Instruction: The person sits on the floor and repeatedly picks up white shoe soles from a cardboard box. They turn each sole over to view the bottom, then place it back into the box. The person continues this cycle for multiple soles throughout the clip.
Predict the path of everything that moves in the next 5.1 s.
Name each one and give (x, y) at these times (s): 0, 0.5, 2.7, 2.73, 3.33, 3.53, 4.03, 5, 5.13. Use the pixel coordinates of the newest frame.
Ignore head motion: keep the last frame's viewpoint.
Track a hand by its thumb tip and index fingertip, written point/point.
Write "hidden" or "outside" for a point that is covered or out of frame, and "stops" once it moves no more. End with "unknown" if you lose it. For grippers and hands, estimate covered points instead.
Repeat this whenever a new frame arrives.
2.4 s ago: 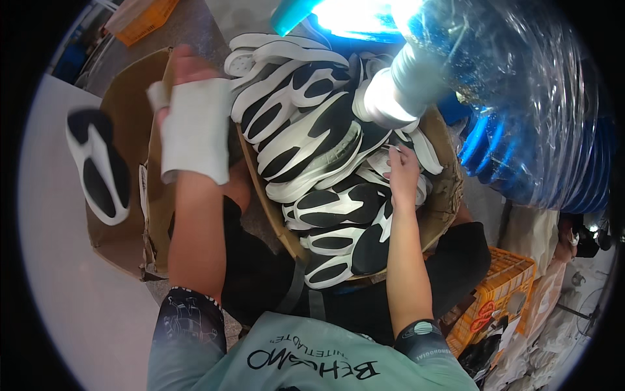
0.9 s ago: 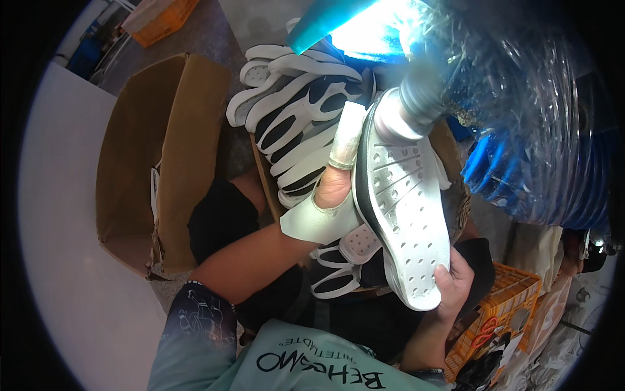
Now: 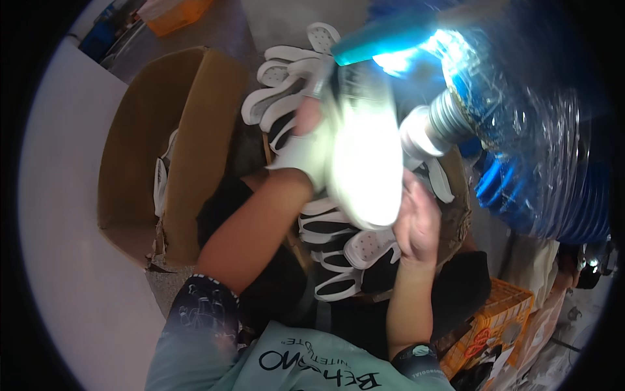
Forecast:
white and black shoe sole: (363, 147) (152, 202) stops
white and black shoe sole: hidden (348, 188) (418, 158) (418, 155) (274, 83) (251, 82) (224, 83) hidden hidden
white and black shoe sole: (372, 245) (372, 245) (372, 245) (372, 245) (382, 232) (385, 232) (391, 236) (399, 210) (406, 211)
left hand: (300, 75)/(337, 64) (312, 102)/(340, 105) (374, 77)/(413, 80) (373, 74)/(408, 79) (205, 67)/(246, 39) (178, 60)/(224, 27) (170, 80)/(205, 42) (356, 132)/(410, 131) (356, 169)/(424, 137)
right hand: (414, 182)/(397, 162) (380, 180)/(390, 175) (418, 218)/(441, 177) (420, 211)/(441, 171) (401, 212)/(415, 211) (399, 221)/(415, 216) (408, 223)/(416, 203) (419, 270)/(422, 238) (430, 273)/(427, 241)

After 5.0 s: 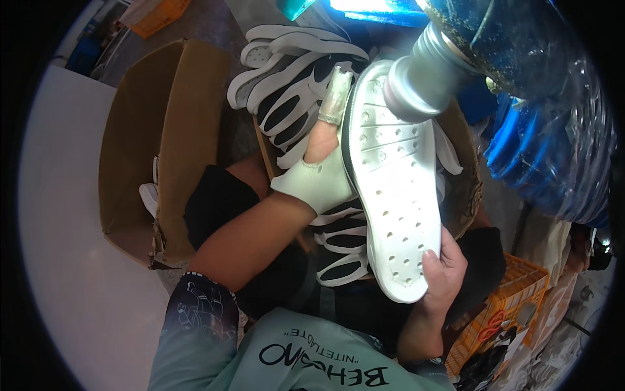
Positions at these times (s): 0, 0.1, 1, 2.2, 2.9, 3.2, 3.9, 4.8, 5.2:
white and black shoe sole: (395, 186) (403, 187) (412, 148) (136, 173) (136, 173) (136, 173) hidden hidden hidden
white and black shoe sole: hidden hidden hidden (393, 191) (424, 181) (424, 163) (107, 136) (134, 181) (134, 181)
white and black shoe sole: hidden hidden hidden hidden hidden hidden hidden (398, 184) (418, 191)
left hand: (333, 99)/(401, 93) (333, 139)/(418, 98) (347, 36)/(396, 25) (348, 105)/(390, 108) (351, 78)/(411, 68) (347, 58)/(401, 42) (163, 80)/(183, 39) (342, 84)/(404, 93) (354, 99)/(416, 97)
right hand: (425, 253)/(427, 216) (438, 256)/(433, 219) (455, 206)/(431, 172) (431, 255)/(432, 226) (466, 263)/(454, 230) (469, 244)/(452, 211) (394, 131)/(409, 126) (446, 267)/(440, 231) (462, 275)/(454, 240)

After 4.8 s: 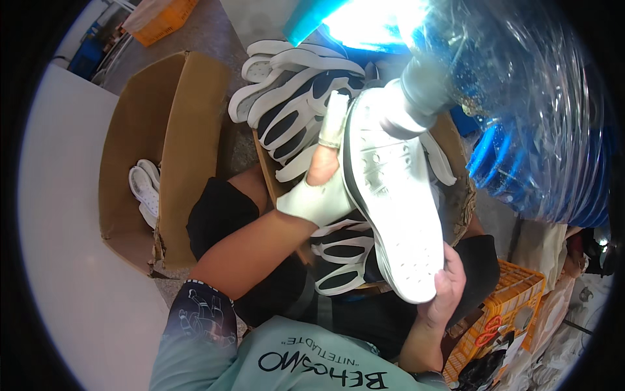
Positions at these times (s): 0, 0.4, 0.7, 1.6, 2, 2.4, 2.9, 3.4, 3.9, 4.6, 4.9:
white and black shoe sole: (393, 195) (412, 202) (413, 194) (156, 124) (145, 189) stops
white and black shoe sole: hidden hidden hidden hidden (374, 176) (382, 194) (410, 199) (412, 174) (290, 113) (259, 96) (256, 96)
left hand: (340, 102)/(397, 110) (351, 117)/(409, 114) (344, 94)/(405, 85) (185, 80)/(201, 49) (314, 98)/(338, 101) (358, 113)/(376, 112) (358, 116)/(407, 111) (337, 72)/(393, 57) (238, 59)/(268, 40) (184, 108)/(189, 77) (179, 104)/(189, 68)
right hand: (439, 273)/(433, 239) (455, 280)/(447, 248) (450, 271)/(441, 238) (379, 152)/(385, 146) (384, 168)/(392, 154) (415, 239)/(412, 206) (450, 257)/(435, 228) (455, 221)/(432, 191) (397, 158)/(394, 148) (415, 187)/(422, 177) (414, 192)/(422, 180)

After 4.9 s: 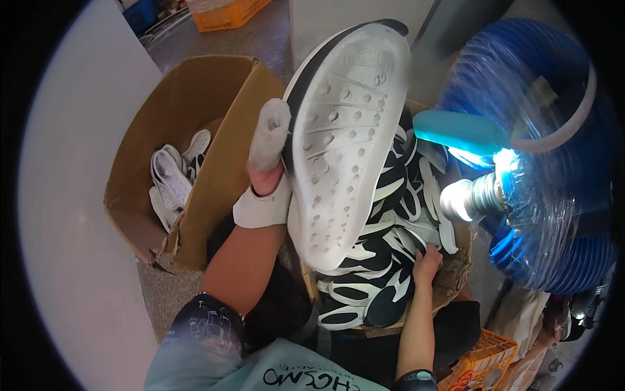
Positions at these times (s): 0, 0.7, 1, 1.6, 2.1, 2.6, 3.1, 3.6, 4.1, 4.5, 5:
white and black shoe sole: (345, 147) (349, 151) (336, 154) (302, 154) (301, 149) (302, 149) (298, 143) (306, 137) (164, 172) stops
white and black shoe sole: hidden hidden hidden hidden hidden hidden (417, 244) (444, 246) (410, 272) (378, 298) (384, 301)
left hand: (270, 122)/(287, 90) (278, 113)/(324, 81) (299, 96)/(327, 77) (240, 105)/(334, 66) (256, 117)/(334, 76) (269, 124)/(331, 77) (220, 105)/(324, 72) (224, 90)/(285, 61) (385, 188)/(395, 185) (385, 195)/(401, 216) (381, 191)/(407, 222)
right hand: (417, 253)/(427, 244) (416, 255)/(426, 245) (415, 255)/(425, 245) (417, 255)/(427, 244) (416, 255)/(426, 245) (416, 255)/(426, 245) (424, 257)/(433, 246) (449, 256)/(460, 249) (445, 256)/(441, 249) (415, 279)/(416, 262) (423, 280)/(422, 261)

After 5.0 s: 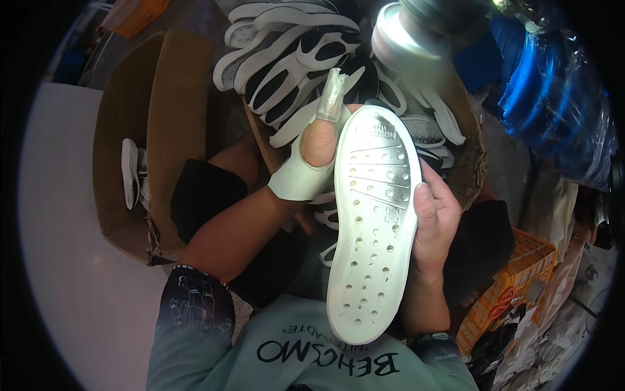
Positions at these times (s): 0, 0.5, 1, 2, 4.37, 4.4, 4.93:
white and black shoe sole: (374, 223) (371, 165) (417, 154) (372, 88) hidden hidden hidden
white and black shoe sole: hidden hidden hidden hidden (412, 155) (413, 156) (378, 138)
left hand: (323, 84)/(377, 112) (332, 58)/(354, 65) (325, 39)/(404, 38) (280, 4)/outside (340, 97)/(380, 115) (342, 100)/(382, 116) (344, 80)/(386, 85)
right hand: (417, 183)/(413, 157) (410, 194)/(411, 149) (469, 227)/(454, 184) (431, 139)/(409, 108) (466, 199)/(469, 174) (469, 194)/(473, 168) (441, 142)/(446, 113)

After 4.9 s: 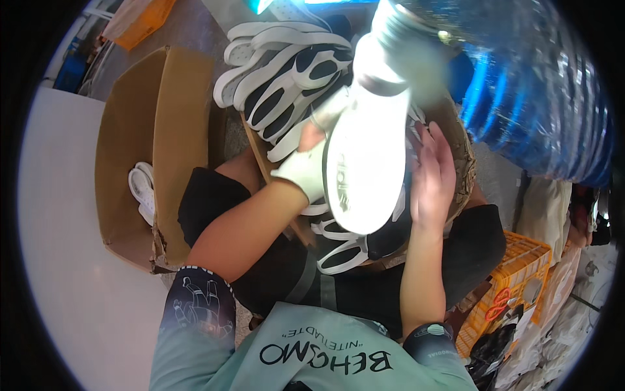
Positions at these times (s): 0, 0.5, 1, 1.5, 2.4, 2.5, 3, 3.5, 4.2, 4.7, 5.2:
white and black shoe sole: (367, 152) (361, 107) (389, 103) (335, 56) (374, 212) (372, 211) (317, 140) (109, 172) (132, 179) stops
white and black shoe sole: (321, 66) hidden hidden hidden hidden hidden hidden (321, 70) (236, 214) (250, 215) (247, 211)
white and black shoe sole: hidden hidden hidden hidden hidden hidden hidden (298, 163) (298, 163) (325, 158) (325, 162)
left hand: (335, 99)/(374, 102) (315, 59)/(362, 50) (346, 50)/(364, 35) (268, 7)/outside (369, 162)/(383, 141) (368, 164)/(383, 143) (281, 92)/(287, 73) (163, 88)/(189, 58) (196, 246)/(257, 167) (221, 230)/(272, 185) (215, 249)/(266, 172)
right hand: (425, 153)/(431, 125) (349, 198)/(412, 130) (405, 183)/(437, 122) (359, 130)/(381, 87) (408, 161)/(404, 138) (409, 164)/(408, 139) (384, 147)/(384, 133) (330, 69)/(327, 77) (363, 145)/(380, 137) (364, 140)/(378, 138) (401, 158)/(408, 146)

